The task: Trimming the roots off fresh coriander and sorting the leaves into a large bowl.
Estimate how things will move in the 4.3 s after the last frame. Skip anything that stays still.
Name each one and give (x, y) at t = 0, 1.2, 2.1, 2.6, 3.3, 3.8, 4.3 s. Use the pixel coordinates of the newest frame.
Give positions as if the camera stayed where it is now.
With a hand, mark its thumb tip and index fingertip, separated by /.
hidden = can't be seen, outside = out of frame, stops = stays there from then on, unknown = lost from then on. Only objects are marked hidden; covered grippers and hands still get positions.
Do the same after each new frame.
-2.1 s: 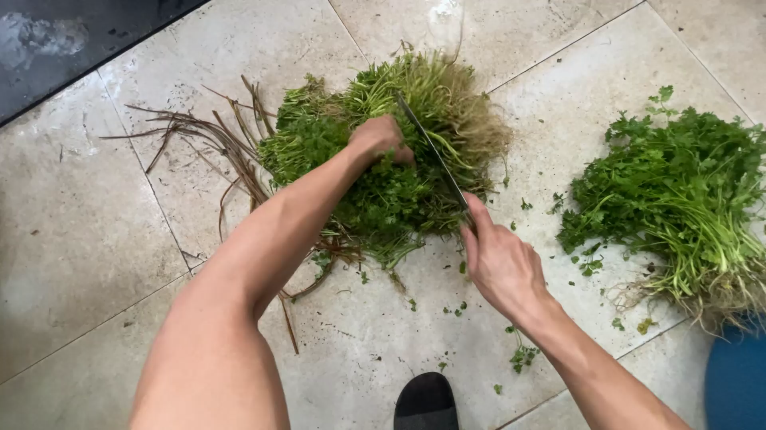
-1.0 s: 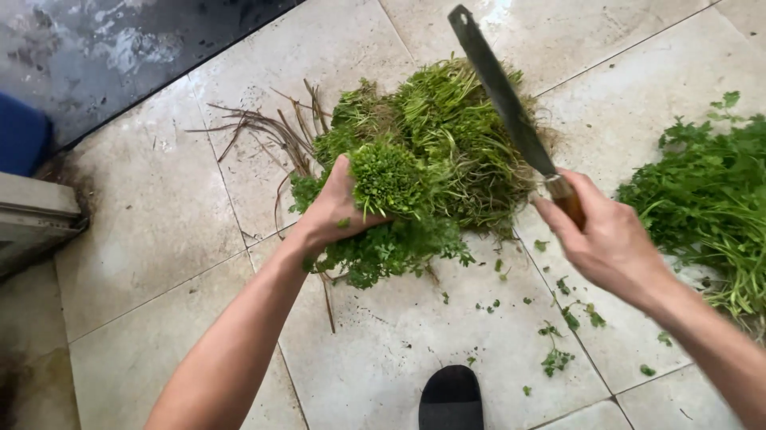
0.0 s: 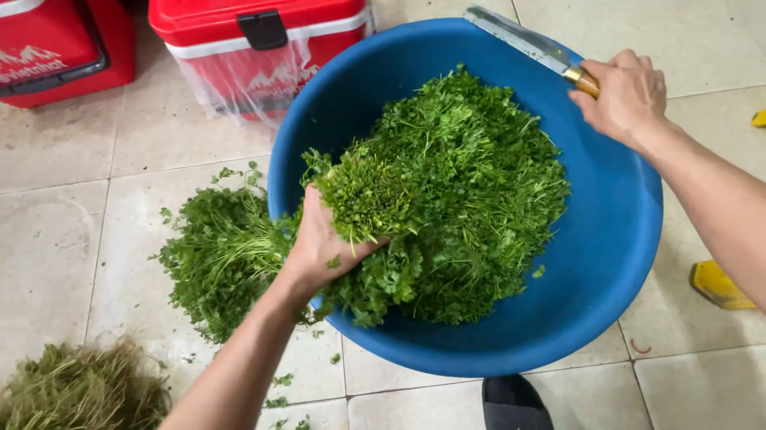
knife with wooden handle: (551, 60) (605, 37) (605, 37) (605, 37) (536, 117) (527, 128) (531, 140)
bunch of coriander: (365, 227) (452, 192) (465, 197) (465, 102) (472, 132) stops
left hand: (391, 236)/(359, 177) (456, 135)/(407, 78) (480, 210)/(483, 186) (469, 97)/(477, 98) (474, 130)/(464, 129) stops
right hand: (574, 98)/(585, 71) (434, 159)/(442, 78) (457, 141)/(460, 86) (540, 23)/(563, 5) (542, 147)/(543, 139) (536, 157)/(536, 147) (539, 170)/(544, 170)

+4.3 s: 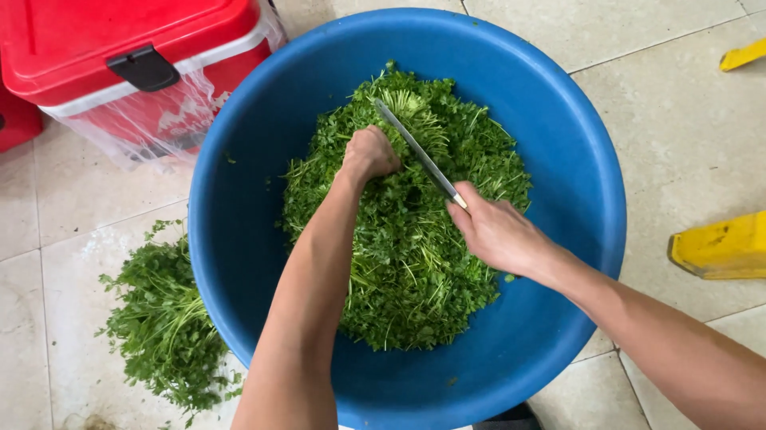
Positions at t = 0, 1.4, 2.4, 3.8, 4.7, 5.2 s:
knife with wooden handle: (439, 178) (494, 45) (477, 56) (485, 33) (435, 147) (435, 158)
bunch of coriander: (393, 161) (327, 178) (379, 193) (386, 135) (392, 140) (393, 139)
left hand: (391, 161)/(380, 158) (346, 175)/(331, 150) (398, 207)/(347, 128) (407, 143)/(396, 132) (407, 152)/(395, 142) (406, 150)/(391, 141)
right hand: (454, 211)/(462, 208) (461, 77)/(477, 38) (350, 165)/(339, 111) (463, 79)/(473, 29) (452, 187)/(452, 150) (451, 199)/(449, 161)

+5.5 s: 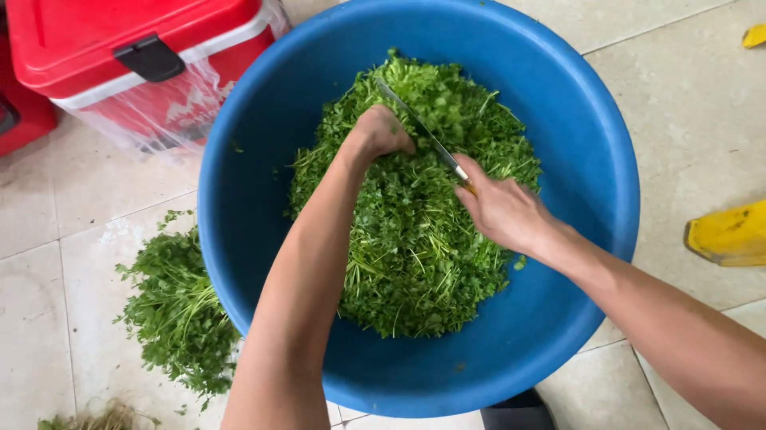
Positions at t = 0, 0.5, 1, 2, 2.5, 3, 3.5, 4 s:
knife with wooden handle: (445, 155) (510, 64) (507, 87) (507, 87) (486, 112) (386, 261) (382, 258) (400, 270)
bunch of coriander: (395, 149) (338, 209) (391, 220) (370, 216) (374, 215) (372, 223) (371, 224) (349, 229)
left hand: (412, 151)/(394, 142) (354, 211)/(339, 197) (412, 241)/(343, 145) (372, 237)/(359, 239) (375, 234)/(368, 236) (375, 236)/(367, 236) (378, 236)/(368, 237) (358, 235)/(350, 243)
right hand: (459, 198)/(456, 161) (524, 108)/(542, 72) (384, 237)/(384, 177) (352, 183)/(374, 168) (504, 155)/(513, 125) (419, 301)/(422, 266) (418, 300)/(422, 272) (432, 306)/(434, 284)

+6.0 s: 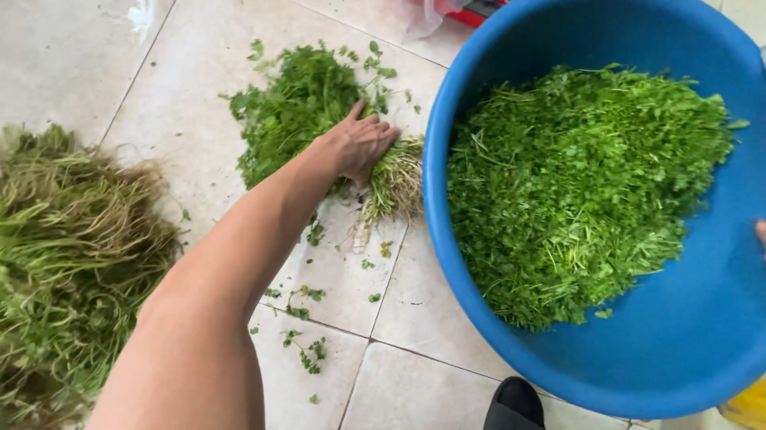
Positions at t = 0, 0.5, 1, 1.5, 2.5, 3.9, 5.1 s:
bunch of coriander: (335, 137) (279, 139) (201, 217) (194, 322) (126, 389) (243, 327) (280, 307)
left hand: (361, 190)/(403, 125) (318, 144)/(291, 88) (171, 174)/(194, 142) (162, 269)/(221, 238) (60, 380)/(160, 289) (234, 273)/(262, 249) (221, 307)/(195, 202)

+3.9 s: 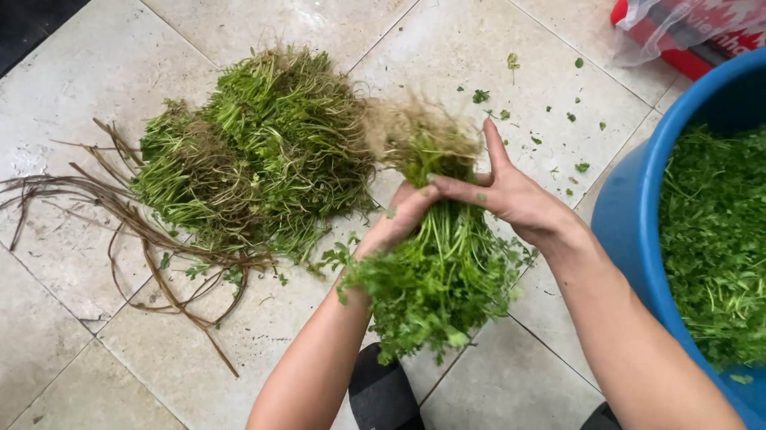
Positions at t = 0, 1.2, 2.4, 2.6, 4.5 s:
bunch of coriander: (437, 227) (508, 216) (377, 249) (371, 248) (295, 103)
left hand: (449, 180)/(458, 175) (506, 185)/(452, 108) (381, 239)/(403, 234) (366, 235)/(389, 227) (298, 99)/(281, 99)
right hand: (447, 184)/(495, 128) (498, 173)/(489, 152) (329, 197)/(363, 109) (341, 192)/(349, 172) unknown

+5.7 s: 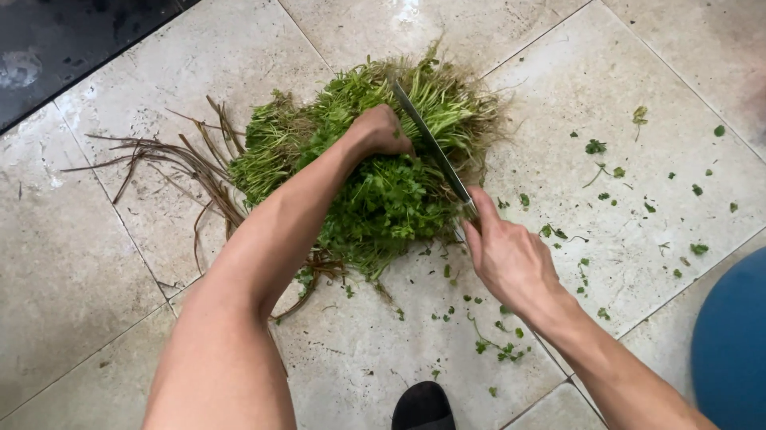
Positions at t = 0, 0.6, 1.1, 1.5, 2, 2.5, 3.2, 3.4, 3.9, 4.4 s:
knife with wooden handle: (452, 179) (435, 163) (638, 151) (672, 232) outside outside hidden hidden hidden hidden
bunch of coriander: (401, 161) (393, 172) (392, 232) (496, 261) (512, 224) outside outside outside outside outside
left hand: (408, 150)/(395, 149) (409, 164)/(393, 157) (413, 221)/(399, 181) (531, 252)/(539, 180) (551, 206)/(525, 183) outside outside outside outside outside
right hand: (462, 217)/(466, 179) (445, 200)/(451, 171) (634, 199)/(646, 191) (645, 261)/(659, 276) outside outside outside outside outside outside

